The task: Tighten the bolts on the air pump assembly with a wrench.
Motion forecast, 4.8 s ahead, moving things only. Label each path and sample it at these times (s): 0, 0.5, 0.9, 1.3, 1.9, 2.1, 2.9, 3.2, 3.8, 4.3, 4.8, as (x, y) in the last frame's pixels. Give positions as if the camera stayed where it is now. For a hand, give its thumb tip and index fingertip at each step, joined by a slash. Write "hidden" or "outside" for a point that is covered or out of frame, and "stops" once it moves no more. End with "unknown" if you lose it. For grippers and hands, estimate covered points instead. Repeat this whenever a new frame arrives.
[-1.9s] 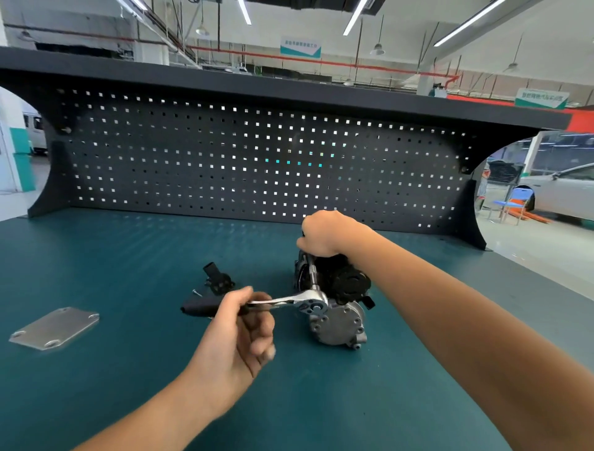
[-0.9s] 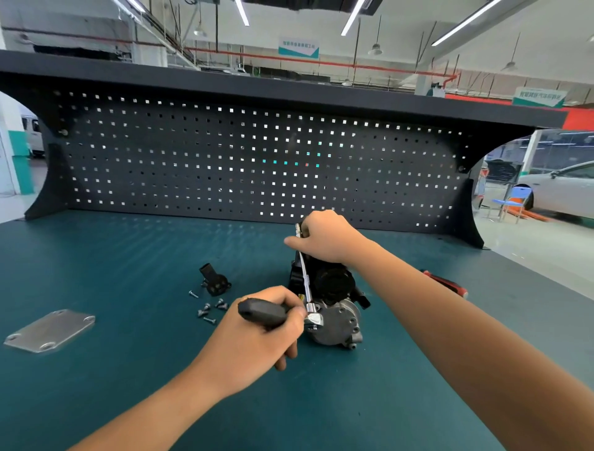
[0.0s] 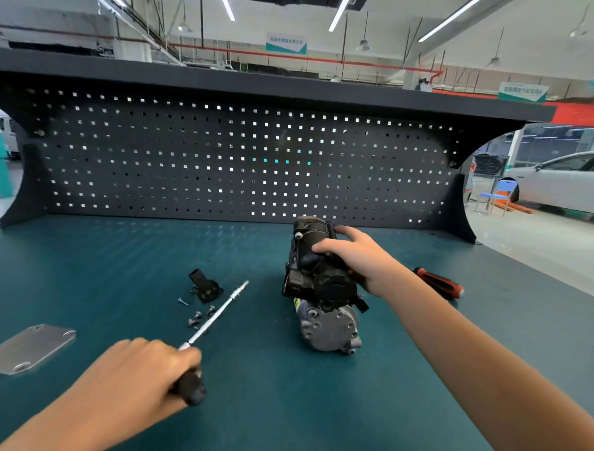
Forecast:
ratchet wrench with extension and black handle: (182, 352) (192, 369) (205, 351) stops
black and silver air pump assembly: (322, 286) (326, 284) (324, 284) (325, 284) (324, 285) (321, 285) (302, 290) (306, 289) (305, 290) (296, 291) (298, 291)
left hand: (170, 439)/(167, 400) (199, 368)/(232, 356) (295, 245)/(288, 219) (309, 230)/(312, 220) (304, 229)/(306, 214) (302, 228)/(301, 212) (297, 222)/(316, 223) (304, 213)/(323, 223) (304, 216)/(313, 232) (288, 221)/(293, 238) (291, 236)/(296, 237)
right hand: (310, 246)/(326, 227) (329, 244)/(327, 230) (319, 239)/(319, 232) (326, 234)/(328, 230) (321, 219)/(310, 230) (337, 221)/(314, 232) (323, 282)/(339, 234) (320, 282)/(333, 231) (323, 249)/(325, 232) (314, 258)/(329, 244) (323, 253)/(324, 240)

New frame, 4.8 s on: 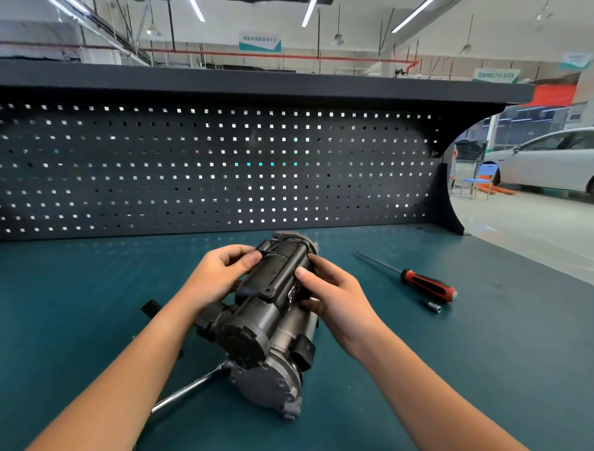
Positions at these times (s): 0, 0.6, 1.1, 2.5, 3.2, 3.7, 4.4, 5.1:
black and silver air pump assembly: (268, 318) (267, 317) (263, 318) (262, 316) (263, 316) (265, 316) (278, 318) (281, 320)
left hand: (258, 252)/(263, 253) (252, 254)/(257, 244) (244, 268)/(253, 256) (240, 267)/(254, 251) (243, 260)/(254, 249) (247, 257)/(257, 246) (263, 251)/(275, 240) (272, 249)/(282, 238)
right hand: (293, 271)/(296, 253) (290, 265)/(304, 250) (292, 275)/(302, 262) (301, 258)/(297, 266) (302, 258)/(315, 251) (303, 258)/(308, 244) (301, 248)/(302, 239) (308, 234)/(297, 236)

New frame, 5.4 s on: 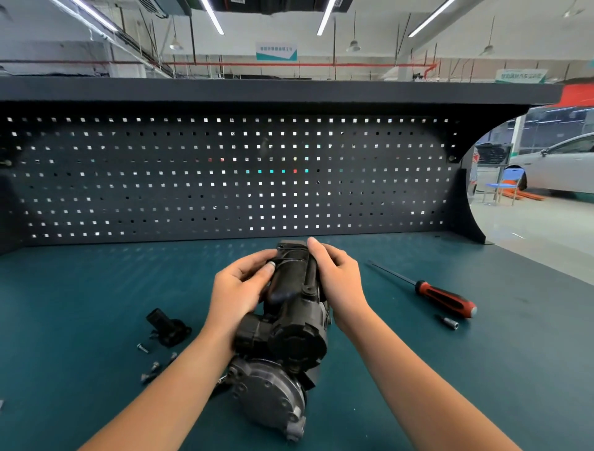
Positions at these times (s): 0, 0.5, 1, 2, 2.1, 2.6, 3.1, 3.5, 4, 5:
black and silver air pump assembly: (283, 333) (279, 333) (278, 332) (274, 327) (273, 327) (272, 327) (280, 334) (303, 343) stops
left hand: (272, 264)/(280, 251) (272, 262)/(283, 251) (269, 263)/(274, 245) (271, 259)/(284, 246) (270, 261)/(285, 257) (271, 258)/(285, 258) (275, 260)/(289, 262) (281, 263)/(277, 245) (276, 267)/(287, 253) (277, 266)/(288, 256)
right hand: (307, 239)/(295, 253) (312, 241)/(298, 251) (311, 245)/(297, 247) (311, 249)/(298, 246) (312, 248)/(298, 244) (300, 311)/(332, 249) (318, 299)/(314, 293) (310, 394)/(324, 268) (264, 378)/(292, 279) (298, 384)/(309, 362)

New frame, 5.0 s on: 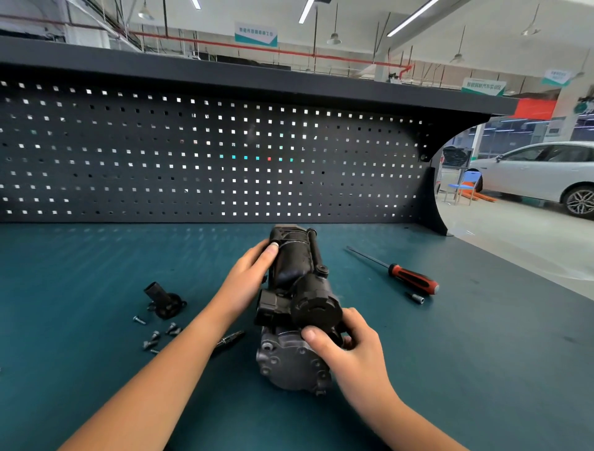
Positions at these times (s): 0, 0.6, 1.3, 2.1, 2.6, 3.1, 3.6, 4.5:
ratchet wrench with extension and black handle: (221, 344) (221, 344) (135, 390) (217, 333) (226, 334) (219, 327) (221, 339) (240, 328)
left hand: (276, 243)/(283, 235) (246, 344)/(252, 323) (78, 261)/(116, 291) (73, 216)/(115, 278) (79, 219)/(122, 279) (83, 215)/(120, 267) (72, 229)/(113, 292) (54, 259)/(122, 302)
right hand: (303, 336)/(307, 322) (302, 332)/(308, 325) (299, 332)/(318, 339) (298, 334)/(320, 336) (301, 336)/(317, 333) (304, 336)/(316, 333) (291, 331)/(316, 332) (300, 337)/(314, 329)

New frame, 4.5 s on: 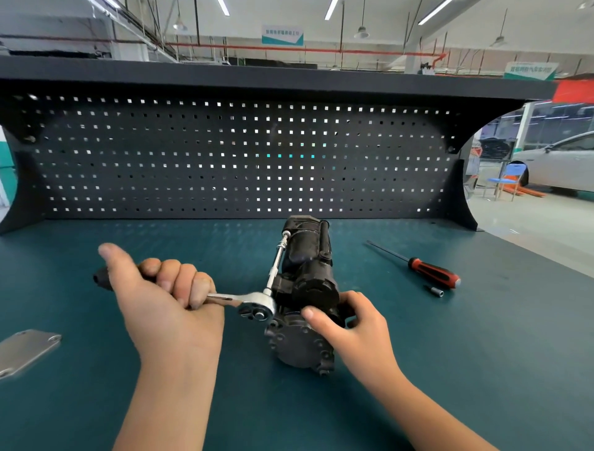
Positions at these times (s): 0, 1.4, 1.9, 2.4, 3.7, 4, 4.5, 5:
ratchet wrench with extension and black handle: (252, 305) (166, 262) (169, 252) (177, 248) (190, 233) (189, 228) (191, 244) (188, 215)
black and silver air pump assembly: (305, 292) (271, 285) (265, 291) (273, 293) (283, 291) (282, 294) stops
left hand: (100, 237)/(151, 274) (147, 164)/(158, 197) (164, 160)/(180, 193) (157, 147)/(161, 183) (177, 136)/(181, 174) (174, 147)/(189, 160) (207, 187)/(220, 201) (179, 128)/(199, 141)
right hand: (306, 316)/(323, 312) (304, 267)/(337, 215) (277, 277)/(324, 244) (289, 282)/(321, 222) (298, 205)/(299, 227) (277, 232)/(289, 244) (272, 230)/(281, 247) (255, 230)/(259, 241)

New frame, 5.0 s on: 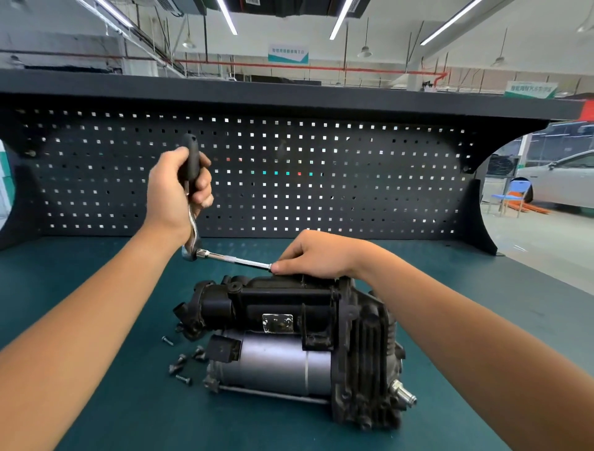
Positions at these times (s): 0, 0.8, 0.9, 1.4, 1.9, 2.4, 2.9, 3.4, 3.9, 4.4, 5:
ratchet wrench with extension and black handle: (190, 245) (197, 242) (195, 247) (199, 246) (205, 239) (198, 260) (194, 245) (195, 268) (198, 252) (201, 259) (204, 250)
left hand: (185, 149)/(206, 164) (214, 157)/(232, 169) (229, 182)/(236, 199) (207, 168)/(220, 166) (209, 182)/(224, 176) (220, 246)/(222, 251) (191, 208)/(204, 185) (211, 252)/(208, 268) (190, 208)/(208, 208) (208, 258)/(224, 220) (212, 233)/(216, 255)
right hand: (267, 265)/(270, 276) (265, 268)/(265, 271) (263, 268)/(264, 271) (271, 265)/(277, 281) (270, 262)/(285, 276) (269, 268)/(270, 273) (267, 266)/(269, 274) (263, 264)/(276, 282) (265, 264)/(269, 274) (266, 264)/(271, 274) (267, 266)/(266, 272)

